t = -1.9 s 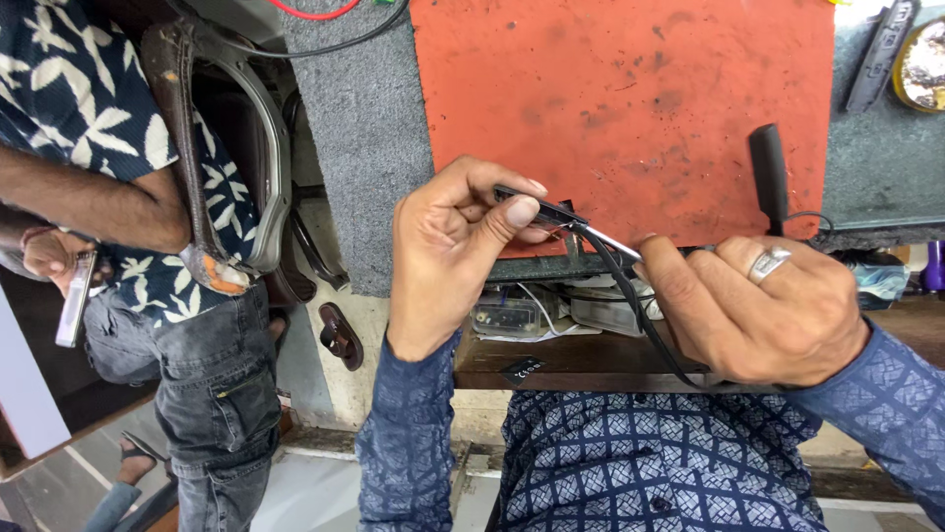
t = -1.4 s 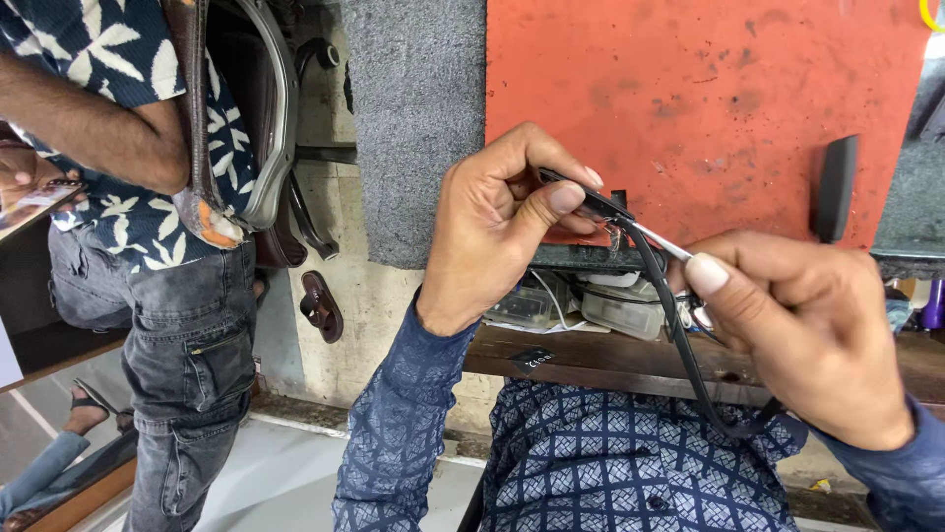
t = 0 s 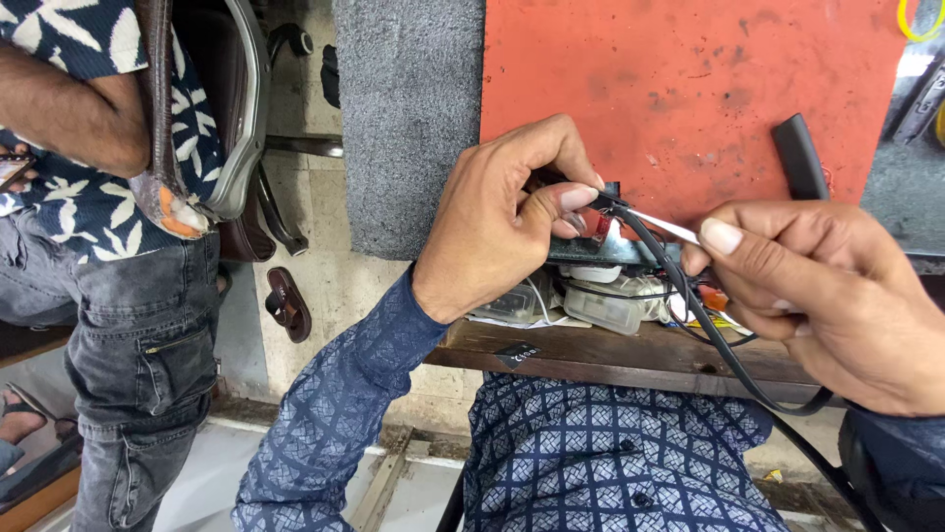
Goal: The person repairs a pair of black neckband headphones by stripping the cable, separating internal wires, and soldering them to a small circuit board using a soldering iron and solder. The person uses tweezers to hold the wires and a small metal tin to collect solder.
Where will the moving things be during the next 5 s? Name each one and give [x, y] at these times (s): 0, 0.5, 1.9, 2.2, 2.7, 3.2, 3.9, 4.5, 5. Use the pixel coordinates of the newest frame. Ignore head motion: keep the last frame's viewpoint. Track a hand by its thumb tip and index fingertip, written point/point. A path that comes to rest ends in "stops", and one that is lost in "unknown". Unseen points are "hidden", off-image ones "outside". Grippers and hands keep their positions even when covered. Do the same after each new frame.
black neckband headphones: [712, 332] [709, 329] [725, 318] [714, 312] [724, 327] [696, 261] [639, 210] stops
metal tweezers: [691, 236] [680, 235] [674, 228] [680, 227] [674, 231] [698, 210] [702, 250] [670, 243] [731, 209]
left hand: [581, 185]/[581, 188] [598, 190]/[592, 195] [581, 186]/[579, 192] [573, 186]/[578, 192] [581, 191]/[583, 197] [601, 199]/[605, 198] [638, 231]/[642, 218] [596, 215]/[593, 228] [429, 164]/[452, 178]
right hand: [721, 234]/[693, 266] [715, 250]/[715, 209] [728, 263]/[709, 223] [715, 249]/[707, 227] [687, 257]/[675, 247] [732, 227]/[719, 202] [737, 266]/[719, 234] [730, 273]/[699, 239] [753, 240]/[766, 190]

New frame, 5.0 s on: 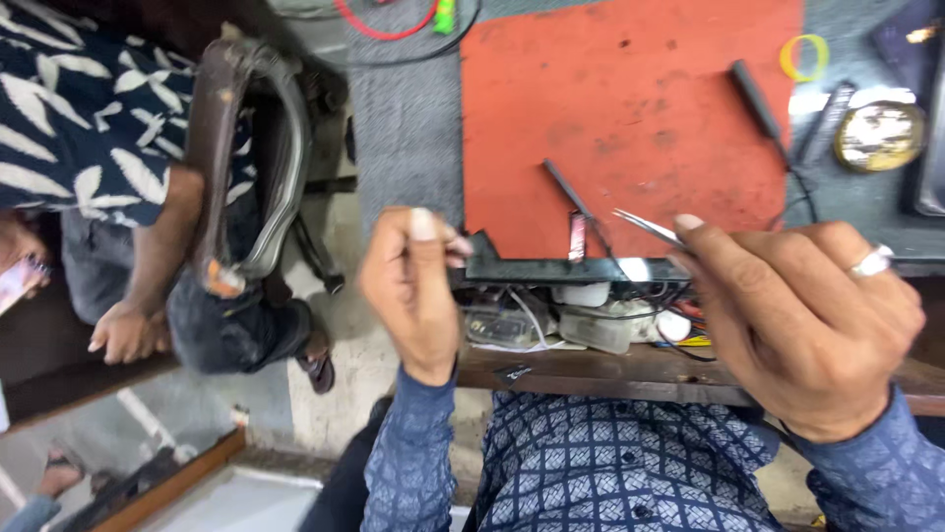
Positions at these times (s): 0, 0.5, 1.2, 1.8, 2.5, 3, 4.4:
black neckband headphones: [602, 244] [602, 244] [839, 280] [870, 288] [869, 274] [839, 283] [854, 298]
metal tweezers: [673, 238] [687, 182] [692, 169] stops
left hand: [421, 220]/[442, 229] [403, 227]/[375, 195] [567, 248]/[618, 205] [634, 260]/[631, 236] [602, 226]/[597, 226] [610, 213]/[601, 212] [608, 219]/[601, 212]
right hand: [697, 262]/[694, 221] [681, 203]/[691, 182] [636, 265]/[647, 246] [655, 262]/[660, 239] [660, 261]/[664, 237] [750, 316]/[771, 307] [719, 316]/[734, 306]

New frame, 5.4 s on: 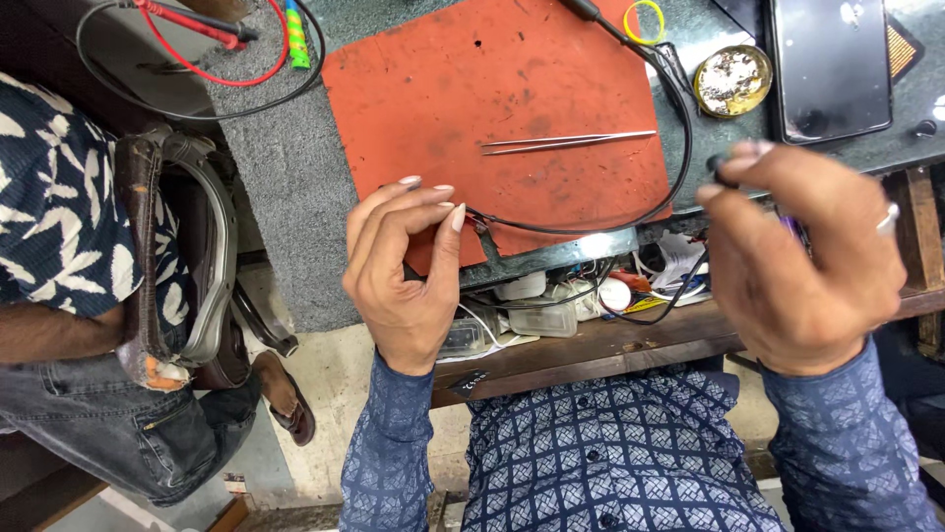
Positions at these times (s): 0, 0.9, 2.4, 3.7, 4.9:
black neckband headphones: [661, 204] [657, 164] [664, 171] [533, 200] [647, 173]
left hand: [457, 211]/[446, 215] [468, 206]/[458, 207] [495, 225]/[489, 209] [485, 241]/[484, 205] [462, 232]/[452, 225]
right hand: [724, 190]/[714, 195] [517, 220]/[518, 203] [557, 222]/[560, 216] [560, 226]/[558, 225] [533, 218]/[555, 223]

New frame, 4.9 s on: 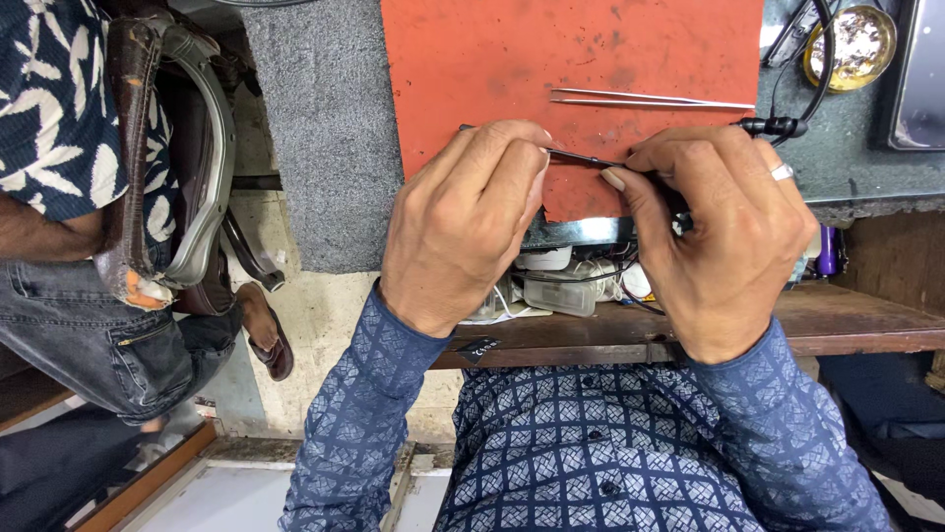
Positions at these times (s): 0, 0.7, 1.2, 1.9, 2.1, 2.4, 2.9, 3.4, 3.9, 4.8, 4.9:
black neckband headphones: [790, 130] [791, 127] [755, 149] [763, 152] [758, 154] [751, 158] [826, 165] [689, 103] [711, 24] [736, 3] outside
left hand: [537, 170]/[532, 158] [506, 165]/[507, 149] [505, 171]/[518, 136] [524, 187]/[518, 148] [541, 216]/[537, 176] [565, 236]/[579, 207] [647, 221]/[689, 195] [568, 212]/[596, 183] [597, 193]/[632, 159] [638, 180]/[658, 150] [641, 176]/[656, 146]
right hand: [620, 168]/[649, 176] [609, 179]/[641, 162] [610, 165]/[584, 156] [617, 163]/[600, 142] [615, 190]/[623, 171] [591, 237]/[588, 191] [723, 209]/[748, 195] [687, 151]/[709, 81] [816, 69]/outside outside [892, 247]/[902, 201]

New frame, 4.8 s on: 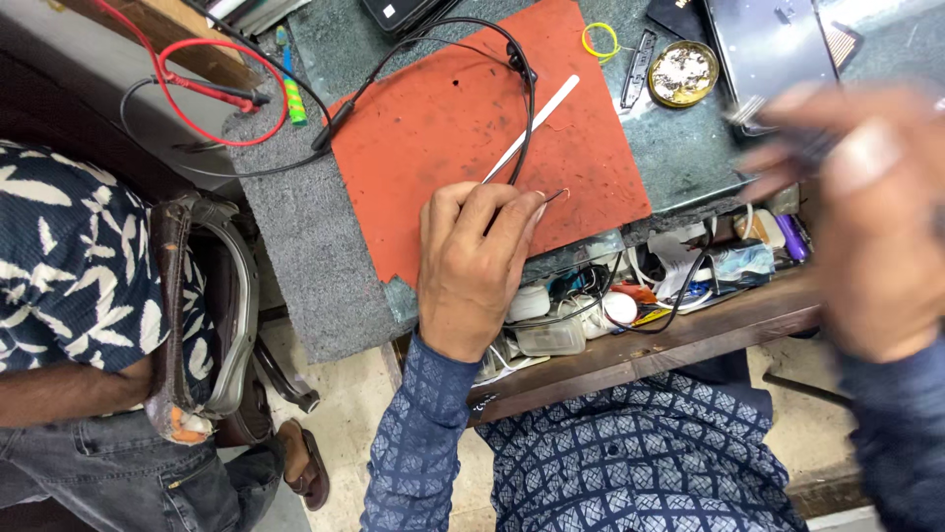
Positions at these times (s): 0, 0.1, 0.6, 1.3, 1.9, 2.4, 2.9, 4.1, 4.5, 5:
black neckband headphones: [529, 89] [527, 86] [535, 70] [540, 71] [538, 74] [537, 75] [537, 75] [544, 71] stops
soldering iron: [827, 148] [802, 257] [693, 254] [683, 243] [682, 246] [680, 246] [680, 246] [685, 227] [621, 226] [873, 307]
left hand: [536, 219]/[536, 194] [537, 215]/[533, 191] [539, 208]/[540, 180] [545, 207]/[546, 179] [548, 201]/[540, 181] stops
right hand: [768, 178]/[767, 138] [711, 213]/[703, 179] [607, 215]/[624, 204] [602, 209]/[619, 202] [598, 209]/[616, 202] [595, 208]/[613, 200] [594, 207]/[612, 200] [621, 186]/[616, 166] [576, 190]/[579, 166] [801, 237]/[801, 219]

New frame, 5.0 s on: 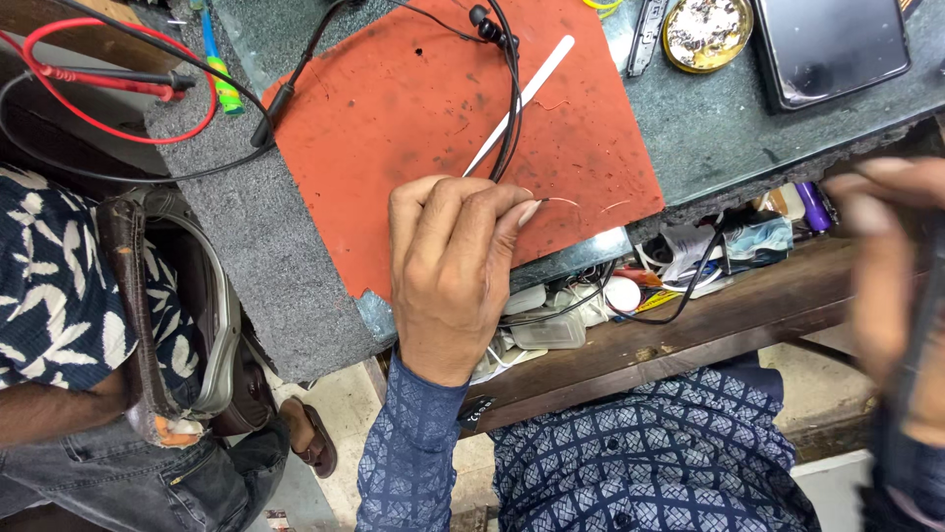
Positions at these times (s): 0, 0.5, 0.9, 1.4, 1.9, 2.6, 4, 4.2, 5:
soldering iron: [923, 318] [844, 311] [765, 305] [671, 242] [648, 256] [604, 279] [643, 233] [638, 246] [674, 227]
left hand: [530, 208]/[519, 196] [541, 215]/[531, 193] [542, 219]/[533, 199] [536, 224]/[531, 198] [530, 230]/[525, 205] [514, 218]/[513, 194] [528, 222]/[516, 218] [532, 219]/[521, 215] [523, 218]/[509, 214]
right hand: [838, 230]/[840, 207] [805, 273]/[822, 253] [665, 252]/[704, 215] [600, 197]/[617, 183] [586, 216]/[583, 191] [543, 236]/[565, 234] [559, 206]/[608, 189] [552, 214]/[605, 197] [587, 190]/[637, 181]

